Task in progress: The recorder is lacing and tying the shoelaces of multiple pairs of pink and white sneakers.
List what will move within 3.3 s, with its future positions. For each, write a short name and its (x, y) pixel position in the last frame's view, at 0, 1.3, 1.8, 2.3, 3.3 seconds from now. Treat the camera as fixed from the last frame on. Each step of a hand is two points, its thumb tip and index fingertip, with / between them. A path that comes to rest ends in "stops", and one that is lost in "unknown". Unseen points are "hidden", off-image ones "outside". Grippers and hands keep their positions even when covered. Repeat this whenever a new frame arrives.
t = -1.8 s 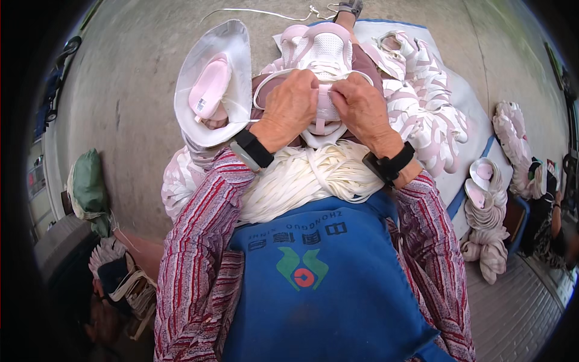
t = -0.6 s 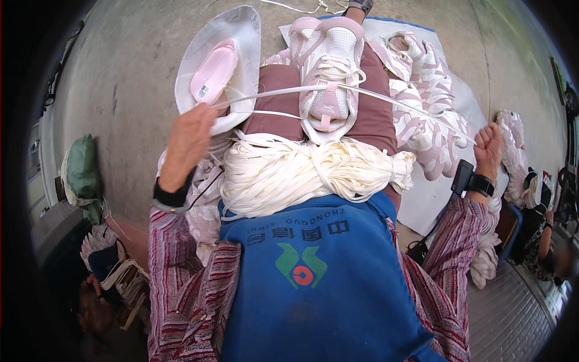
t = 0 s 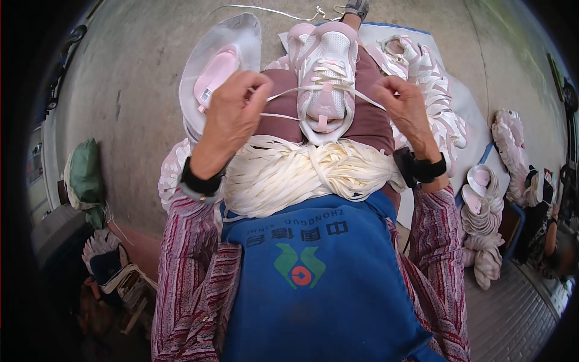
left hand: (262, 90)/(262, 84) (319, 85)/(312, 85) (312, 80)/(310, 83) (304, 77)/(300, 79) (317, 84)/(315, 79)
right hand: (375, 89)/(378, 89) (349, 76)/(342, 73) (353, 80)/(348, 77) (361, 82)/(355, 77) (350, 77)/(347, 76)

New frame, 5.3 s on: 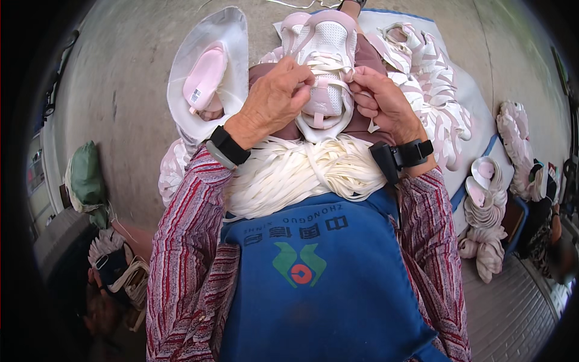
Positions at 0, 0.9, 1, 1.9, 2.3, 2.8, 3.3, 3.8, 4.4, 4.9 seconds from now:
left hand: (303, 86)/(308, 81) (266, 94)/(260, 93) (267, 96)/(261, 95) (276, 96)/(269, 95) (258, 96)/(251, 96) (275, 100)/(270, 87) (310, 91)/(303, 74) (314, 83)/(309, 76) (313, 80)/(312, 75) (303, 84)/(302, 74)
right hand: (352, 76)/(350, 79) (349, 80)/(346, 82) (348, 82)/(347, 83) (345, 77)/(344, 80) (350, 80)/(351, 85) (336, 92)/(344, 86) (361, 90)/(363, 86) (349, 88)/(353, 89) (340, 94)/(344, 95) (342, 92)/(345, 90)

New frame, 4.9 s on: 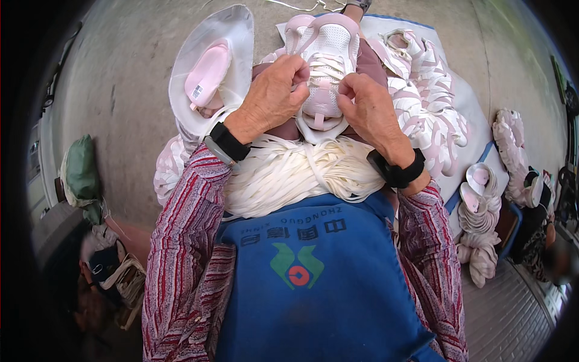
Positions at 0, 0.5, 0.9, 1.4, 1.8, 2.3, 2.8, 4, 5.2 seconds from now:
white flat shoelace: (326, 73) (330, 73) (333, 78) (327, 77) (324, 76) (327, 77) (340, 82) (325, 72) (323, 76)
left hand: (304, 85)/(304, 76) (316, 83)/(313, 78) (316, 89)/(315, 85) (294, 89)/(291, 83) (279, 88)/(277, 84) (278, 96)/(280, 88) (336, 90)/(337, 79) (314, 80)/(315, 67) (254, 87)/(256, 77)
right hand: (342, 95)/(345, 93) (341, 96)/(344, 91) (363, 107)/(362, 101) (353, 91)/(353, 86) (341, 91)/(341, 87) (347, 79)/(344, 76) (349, 90)/(343, 88) (338, 79)/(333, 82) (344, 88)/(343, 79)

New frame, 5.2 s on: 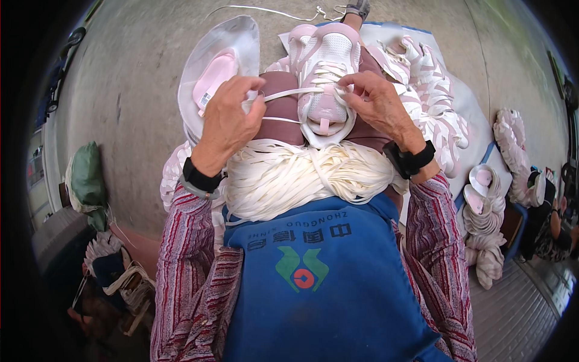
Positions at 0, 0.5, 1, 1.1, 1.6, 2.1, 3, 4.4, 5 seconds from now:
left hand: (260, 94)/(262, 85) (308, 94)/(302, 89) (286, 89)/(285, 87) (278, 89)/(277, 87) (268, 109)/(269, 104) (236, 139)/(233, 150) (106, 152)/(108, 143) (298, 96)/(299, 96) (300, 85)/(299, 83)
right hand: (347, 95)/(345, 86) (346, 94)/(345, 85) (338, 92)/(342, 93) (332, 91)/(337, 91) (355, 107)/(356, 100) (362, 104)/(365, 102) (402, 101)/(401, 95) (358, 93)/(354, 91) (357, 95)/(357, 95)

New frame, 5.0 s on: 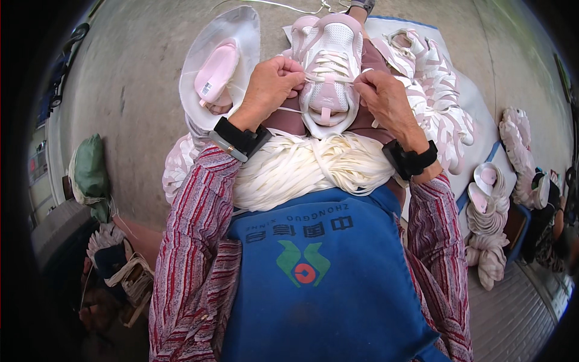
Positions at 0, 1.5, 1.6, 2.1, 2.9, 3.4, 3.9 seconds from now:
left hand: (302, 74)/(301, 73) (306, 94)/(302, 76) (307, 93)/(304, 80) (303, 84)/(297, 74) (313, 86)/(305, 75) (314, 79)/(309, 72) (315, 82)/(307, 77)
right hand: (359, 84)/(359, 85) (354, 93)/(358, 90) (355, 89)/(356, 86) (349, 86)/(346, 78) (310, 113)/(312, 109) (321, 78)/(321, 79) (323, 78)/(327, 81)

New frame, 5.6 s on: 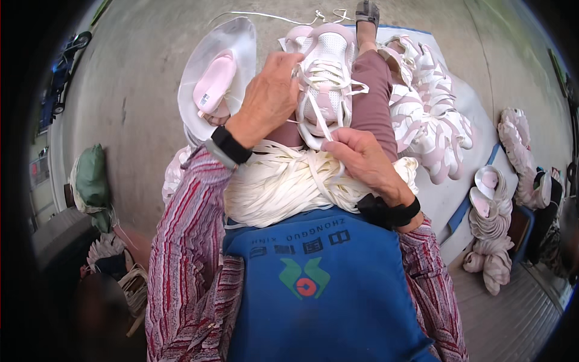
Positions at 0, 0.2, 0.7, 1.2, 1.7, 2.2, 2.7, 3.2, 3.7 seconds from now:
left hand: (297, 80)/(299, 70) (297, 77)/(301, 69) (289, 72)/(292, 86) (280, 64)/(285, 78) (280, 85)/(281, 96) (323, 122)/(322, 131) (311, 146)/(305, 155) (283, 154)/(275, 166) (285, 157)/(282, 172)
right hand: (328, 145)/(334, 155) (328, 143)/(333, 154) (340, 160)/(340, 175) (359, 164)/(358, 173) (292, 174)/(300, 181) (292, 178)/(295, 176) (353, 91)/(353, 94) (352, 79)/(350, 79) (361, 86)/(359, 83)

